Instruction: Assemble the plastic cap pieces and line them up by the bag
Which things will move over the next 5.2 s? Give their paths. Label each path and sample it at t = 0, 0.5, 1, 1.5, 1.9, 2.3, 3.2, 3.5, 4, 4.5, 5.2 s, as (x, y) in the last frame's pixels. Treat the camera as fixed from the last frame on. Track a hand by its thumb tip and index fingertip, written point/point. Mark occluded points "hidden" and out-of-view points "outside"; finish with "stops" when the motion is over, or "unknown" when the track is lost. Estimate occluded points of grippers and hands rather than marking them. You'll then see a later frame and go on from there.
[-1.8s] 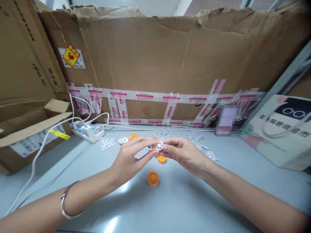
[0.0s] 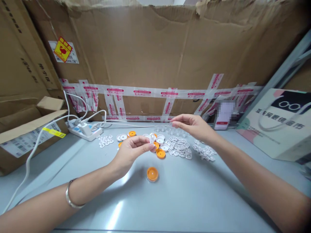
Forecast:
white patterned plastic figure: (152, 140) (153, 141) (153, 143) (153, 145) (154, 145) (155, 145) (151, 138) (152, 139) (152, 140) (153, 143) (155, 151)
small white patterned plate: hidden hidden hidden hidden hidden (165, 137) (154, 139) (156, 136) (153, 139) (154, 143) (155, 151)
left hand: (154, 146)/(152, 146) (154, 146)/(151, 146) (155, 148)/(152, 147) (156, 149)/(152, 148) (156, 150)/(152, 149) (154, 150)/(153, 149) (150, 143)/(148, 142) (150, 144)/(148, 144) (151, 145)/(150, 145) (149, 147)/(150, 148) (151, 155)/(151, 157)
right hand: (173, 127)/(171, 126) (180, 140)/(179, 141) (183, 140)/(181, 141) (184, 140)/(183, 141) (184, 142)/(185, 142) (166, 140)/(165, 140) (153, 142)/(149, 138) (155, 140)/(153, 133) (154, 143)/(151, 138) (155, 147)/(151, 140) (154, 158)/(151, 147)

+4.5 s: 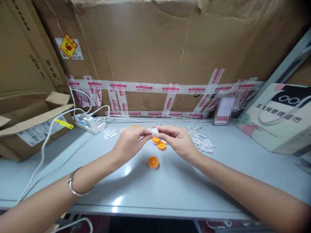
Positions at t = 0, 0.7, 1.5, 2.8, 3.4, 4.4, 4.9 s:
white patterned plastic figure: (155, 131) (156, 138) (161, 137) (153, 147) (153, 147) (140, 123) (148, 127)
orange round cap base: (154, 162) (154, 162) (153, 161) (153, 150) (153, 150) (143, 131) (150, 136)
small white patterned plate: (155, 131) (156, 138) (161, 137) (153, 147) (153, 147) (140, 123) (148, 127)
left hand: (151, 135)/(152, 136) (152, 142)/(152, 144) (158, 173)/(156, 159) (155, 158)/(154, 144) (155, 160)/(155, 146) (142, 131)/(138, 126) (146, 135)/(144, 130)
right hand: (156, 135)/(153, 129) (155, 143)/(153, 135) (160, 140)/(159, 133) (154, 151)/(151, 149) (153, 151)/(152, 149) (157, 122)/(156, 118) (159, 107)/(154, 102)

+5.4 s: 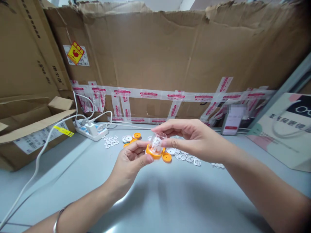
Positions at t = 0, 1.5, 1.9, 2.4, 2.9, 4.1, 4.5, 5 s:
white patterned plastic figure: (156, 144) (154, 140) (154, 142) (155, 145) (158, 146) (159, 139) (160, 140) (163, 143)
orange round cap base: (154, 153) (150, 146) (149, 149) (150, 152) (154, 150) (161, 149) (162, 149) (167, 154)
left hand: (155, 155)/(154, 146) (151, 148)/(150, 135) (151, 151)/(150, 140) (152, 153)/(152, 145) (156, 153)/(152, 145) (164, 152)/(163, 144) (165, 150)/(165, 144) (166, 153)/(171, 151)
right hand: (163, 143)/(153, 133) (157, 142)/(153, 131) (157, 145)/(153, 141) (157, 149)/(156, 143) (156, 136)/(164, 140) (166, 158)/(159, 152) (168, 153)/(160, 149) (172, 153)/(161, 154)

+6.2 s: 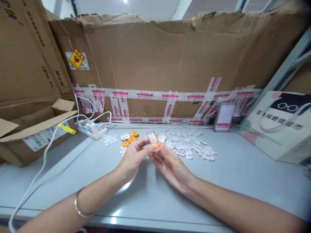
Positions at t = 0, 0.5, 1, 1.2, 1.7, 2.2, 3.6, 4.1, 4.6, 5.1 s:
white patterned plastic figure: (153, 138) (154, 141) (153, 139) (154, 139) (154, 141) (156, 144) (219, 133) (229, 135) (237, 136) (245, 138)
orange round cap base: (156, 146) (157, 149) (156, 147) (156, 147) (159, 148) (160, 151) (215, 136) (226, 139) (235, 141) (243, 142)
clear plastic dome cover: (152, 137) (154, 140) (152, 137) (154, 138) (153, 139) (154, 143) (221, 132) (245, 136) stops
left hand: (157, 145)/(160, 143) (160, 150)/(162, 144) (158, 147)/(160, 141) (159, 148)/(160, 143) (160, 149)/(162, 149) (162, 151)/(162, 157) (157, 154)/(159, 142) (131, 127)/(131, 124) (127, 139)/(128, 133) (116, 138)/(114, 137)
right hand: (161, 146)/(156, 145) (162, 149)/(159, 148) (162, 145)/(156, 144) (163, 145)/(153, 147) (164, 144)/(150, 150) (165, 146)/(151, 155) (218, 130)/(218, 132) (240, 135)/(245, 139) unknown

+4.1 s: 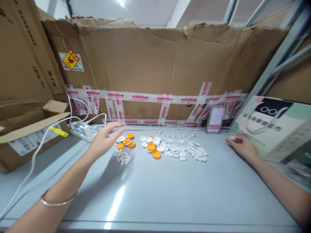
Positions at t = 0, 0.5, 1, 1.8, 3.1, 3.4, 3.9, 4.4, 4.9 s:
white patterned plastic figure: (218, 136) (225, 137) (232, 139) stops
orange round cap base: (215, 140) (223, 141) (231, 143) stops
small white plastic disc: hidden hidden hidden (133, 146) (156, 169) stops
left hand: (125, 129)/(125, 126) (121, 141)/(123, 135) (110, 140)/(108, 140) (134, 151)/(133, 152) (125, 142)/(126, 144) (126, 145)/(126, 145) (128, 145)/(128, 145) (133, 146)/(132, 146) (129, 143)/(128, 145)

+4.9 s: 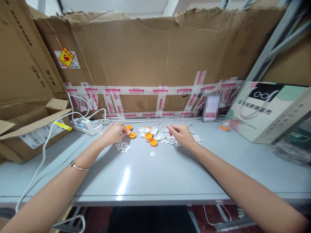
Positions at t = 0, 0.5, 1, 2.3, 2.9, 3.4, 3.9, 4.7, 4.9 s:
white round cap base: hidden (130, 129) (151, 140) (152, 152) stops
left hand: (128, 133)/(127, 135) (130, 127)/(129, 130) (143, 140)/(146, 143) (152, 157)/(152, 149) (110, 137)/(110, 138) (104, 144)/(104, 145) (104, 145)/(104, 146) (150, 149)/(151, 151) (150, 150)/(150, 152)
right hand: (168, 126)/(173, 136) (166, 128)/(172, 138) (156, 137)/(154, 136) (154, 156)/(154, 152) (152, 155)/(152, 151) (151, 154)/(151, 150) (151, 156)/(152, 150) stops

